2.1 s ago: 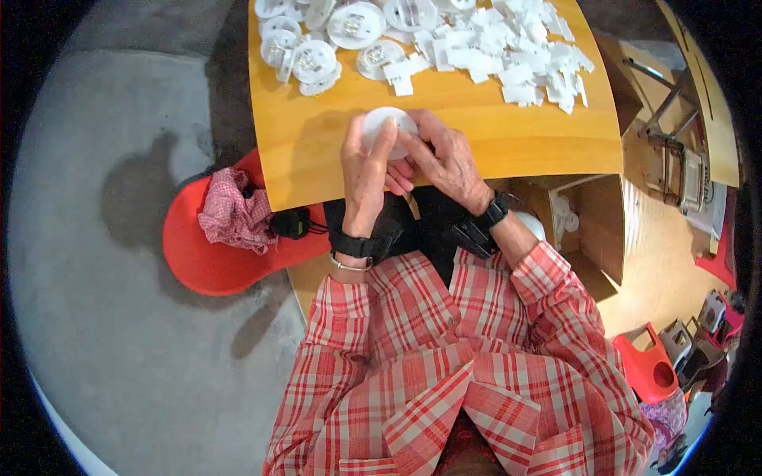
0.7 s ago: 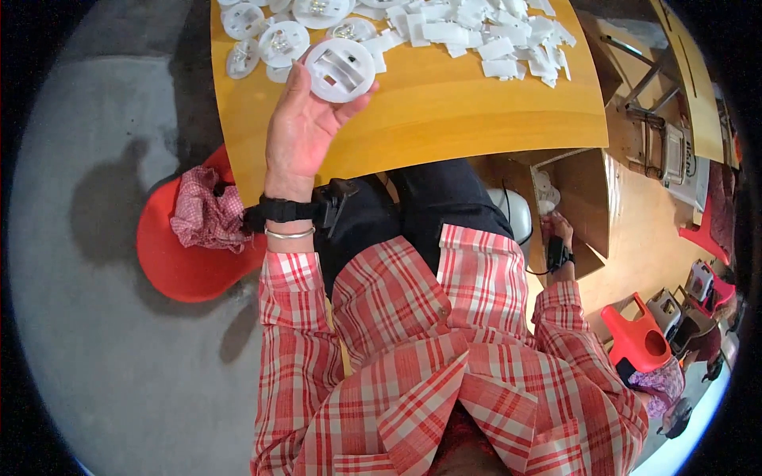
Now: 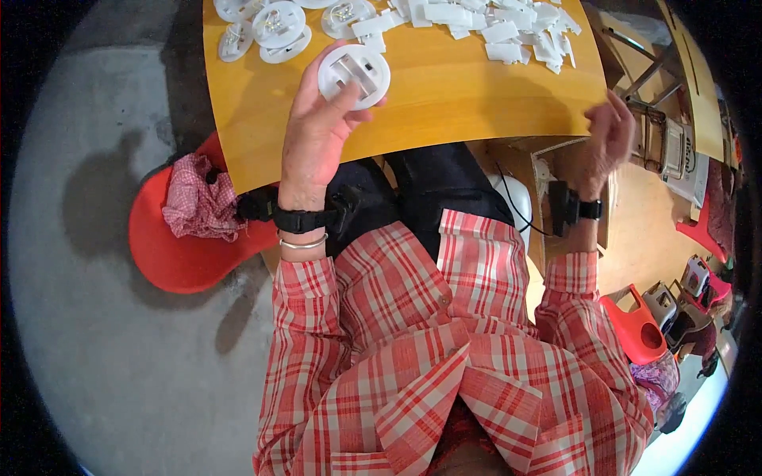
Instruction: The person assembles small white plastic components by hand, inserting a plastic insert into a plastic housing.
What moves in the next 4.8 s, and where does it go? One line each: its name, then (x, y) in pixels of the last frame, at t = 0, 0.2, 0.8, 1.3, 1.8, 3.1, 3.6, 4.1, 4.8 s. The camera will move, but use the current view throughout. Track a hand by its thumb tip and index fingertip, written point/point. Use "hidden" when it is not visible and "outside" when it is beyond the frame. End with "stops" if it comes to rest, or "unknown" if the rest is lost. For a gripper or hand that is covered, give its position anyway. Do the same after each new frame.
round white plastic housing: (354, 77) (358, 86) (364, 81) (331, 88) (326, 83) (330, 83) (332, 83) (334, 80) (341, 78)
white rectangular plastic insert: (376, 24) (376, 24) (376, 24) (376, 24) (372, 23) (389, 48) (374, 57) (349, 65) (335, 76)
left hand: (342, 79)/(344, 50) (369, 102)/(349, 68) (318, 80)/(336, 64) (284, 96)/(319, 69) (280, 96)/(310, 68) (284, 93)/(317, 69) (286, 92)/(316, 67) (287, 91)/(316, 61) (298, 87)/(323, 60)
right hand: (603, 108)/(608, 94) (495, 69)/(485, 51) (390, 68)/(391, 69) (393, 70)/(401, 63) (387, 32)/(375, 15) (398, 60)/(396, 30) (394, 59)/(381, 44) (375, 58)/(373, 43) (352, 64)/(353, 53)

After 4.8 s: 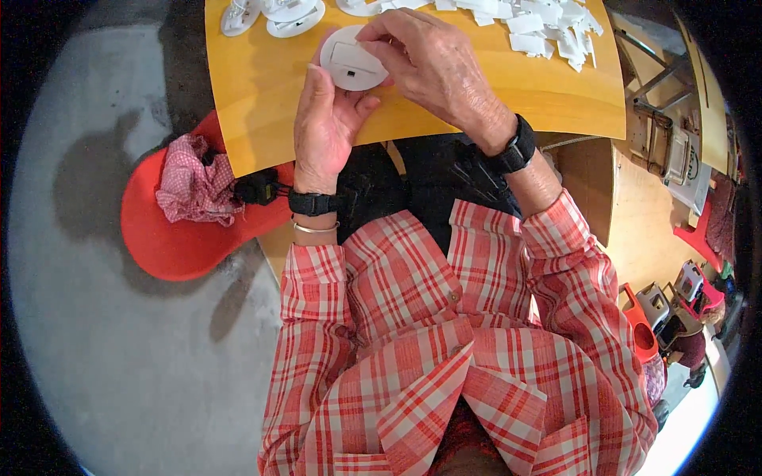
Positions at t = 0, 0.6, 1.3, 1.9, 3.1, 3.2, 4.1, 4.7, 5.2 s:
round white plastic housing: (355, 59) (353, 58) (346, 69) (357, 62) (374, 68) (367, 68) (442, 77) (579, 180) hidden
round white plastic housing: (288, 5) (288, 5) (288, 5) (288, 5) (288, 5) (288, 5) (288, 5) (287, 0) (271, 4)
white rectangular plastic insert: (355, 57) (354, 53) (349, 64) (349, 61) (381, 65) (379, 67) (448, 72) hidden hidden
left hand: (308, 67)/(335, 40) (308, 67)/(335, 40) (327, 68)/(330, 44) (362, 64)/(343, 36) (370, 54)/(362, 48) (370, 53)/(359, 49) (442, 69)/(421, 52) (315, 5)/outside (242, 0)/outside
right hand: (369, 45)/(371, 34) (371, 40)/(374, 31) (376, 70)/(363, 54) (378, 43)/(385, 46) (393, 73)/(399, 58) (392, 76)/(397, 58) (468, 88)/(469, 79) (582, 186)/(574, 190) (574, 190)/(568, 191)

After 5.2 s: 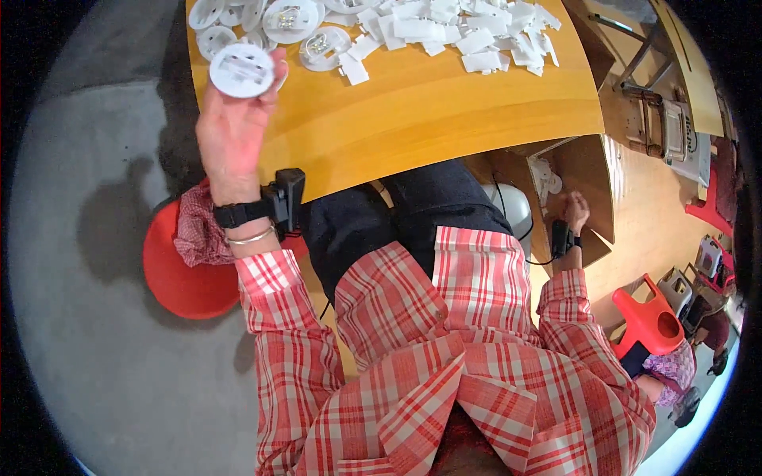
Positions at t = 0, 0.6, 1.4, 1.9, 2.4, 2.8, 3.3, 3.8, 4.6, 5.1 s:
round white plastic housing: (242, 70) (315, 109) (317, 107) (325, 107) (331, 110) (333, 107) (331, 110) (334, 109) stops
white rectangular plastic insert: (354, 69) (354, 69) (366, 79) (360, 72) (339, 101) (340, 102) (337, 111) (333, 111) (332, 113) (337, 107)
left hand: (215, 72)/(241, 46) (278, 109)/(320, 83) (286, 105)/(314, 72) (280, 119)/(324, 84) (264, 116)/(333, 92) (282, 118)/(320, 92) (282, 123)/(313, 84) (282, 120)/(318, 84) (289, 118)/(321, 87) (303, 114)/(322, 85)
right hand: (572, 191)/(567, 193) (398, 56)/(376, 42) (361, 72)/(355, 56) (342, 55)/(356, 57) (328, 92)/(338, 81) (342, 94)/(349, 82) (342, 101)/(356, 91) (342, 92)/(351, 80) (346, 104)/(350, 90) (340, 103)/(348, 75)

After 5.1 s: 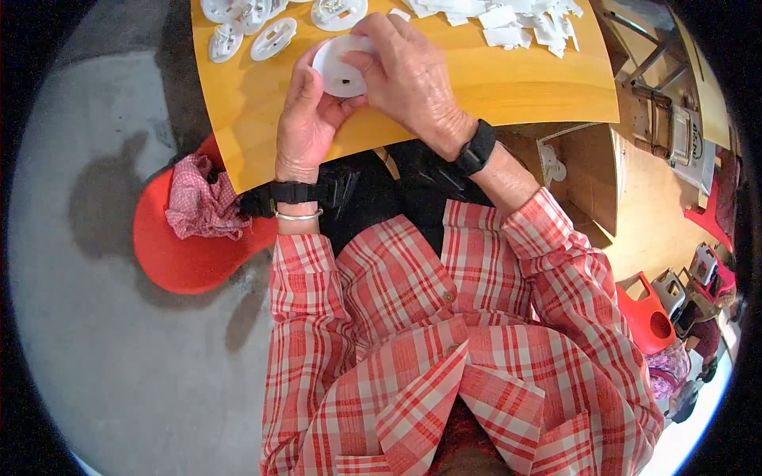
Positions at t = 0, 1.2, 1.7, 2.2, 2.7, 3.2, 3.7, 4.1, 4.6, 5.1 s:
round white plastic housing: (345, 67) (364, 69) (363, 76) (394, 10) hidden hidden hidden (652, 94) (618, 69) (575, 76)
white rectangular plastic insert: (344, 63) (368, 64) (369, 73) (415, 2) hidden hidden hidden (660, 92) (624, 66) (577, 73)
left hand: (306, 68)/(328, 43) (352, 64)/(351, 51) (361, 64)/(353, 54) outside unknown
right hand: (347, 60)/(358, 31) (382, 73)/(378, 50) (386, 94)/(374, 62) (425, 44)/outside unknown

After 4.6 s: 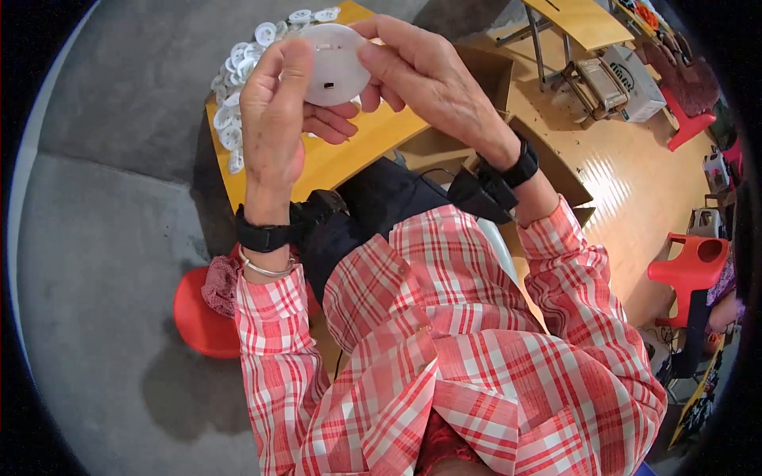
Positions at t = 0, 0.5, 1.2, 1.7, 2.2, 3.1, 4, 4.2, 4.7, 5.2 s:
round white plastic housing: (330, 65) (400, 93) (542, 219) hidden hidden hidden hidden hidden hidden hidden
round white plastic housing: hidden hidden (261, 166) (254, 171) (280, 173) (298, 179) (294, 181) (299, 182) (310, 179) (308, 180)
white rectangular plastic insert: (331, 62) (399, 90) hidden hidden hidden hidden hidden hidden hidden hidden
white rectangular plastic insert: (317, 133) (317, 133) (317, 133) (317, 133) (319, 139) (335, 143) (335, 139) (340, 129) (316, 169) (309, 180)
left hand: (306, 45)/(330, 53) (271, 107)/(281, 105) (277, 167)/(263, 157) (244, 177)/(250, 175) (264, 186)/(278, 172) (309, 193)/(284, 176) (316, 194)/(273, 172) (320, 195)/(278, 172) (329, 190)/(288, 171) (330, 190)/(292, 173)
right hand: (364, 51)/(345, 45) (431, 85)/(419, 93) (551, 219)/(552, 226) (484, 94)/(482, 88) (311, 139)/(310, 125) (342, 145)/(330, 138) (338, 152)/(338, 139) (341, 130)/(344, 123) (315, 157)/(321, 154) (315, 171)/(315, 163)

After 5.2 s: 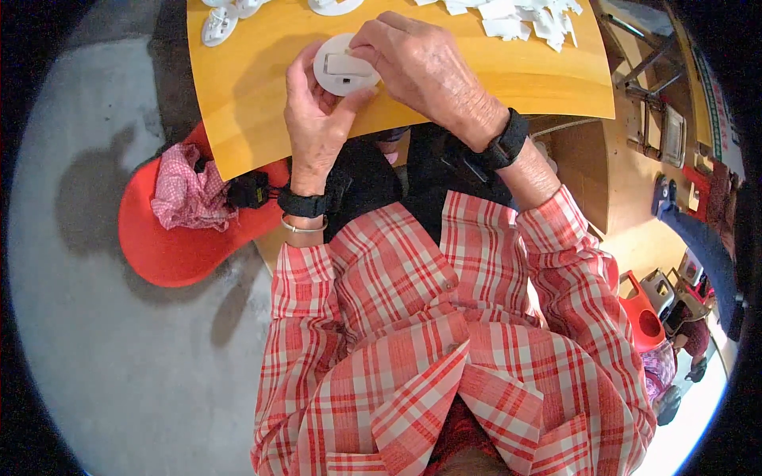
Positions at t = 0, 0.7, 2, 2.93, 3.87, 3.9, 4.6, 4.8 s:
round white plastic housing: (346, 65) (345, 65) (342, 31) (384, 74) hidden hidden hidden hidden
round white plastic housing: (335, 4) (335, 4) (335, 4) (335, 4) (323, 3) (325, 2) (372, 42) (361, 42)
white rectangular plastic insert: (346, 64) (345, 62) (342, 27) (387, 70) hidden hidden hidden hidden
left hand: (373, 90)/(323, 46) (372, 90)/(321, 45) (345, 37)/(311, 10) (387, 58)/(366, 61) (370, 9)/outside (359, 11)/outside (311, 36)/(357, 27) (308, 42)/(350, 23)
right hand: (364, 57)/(369, 47) (362, 61)/(360, 45) (361, 9)/(372, 18) (403, 78)/(403, 75) (549, 189)/(545, 193) (543, 184)/(538, 187) (521, 54)/(519, 37) (503, 42)/(500, 22)

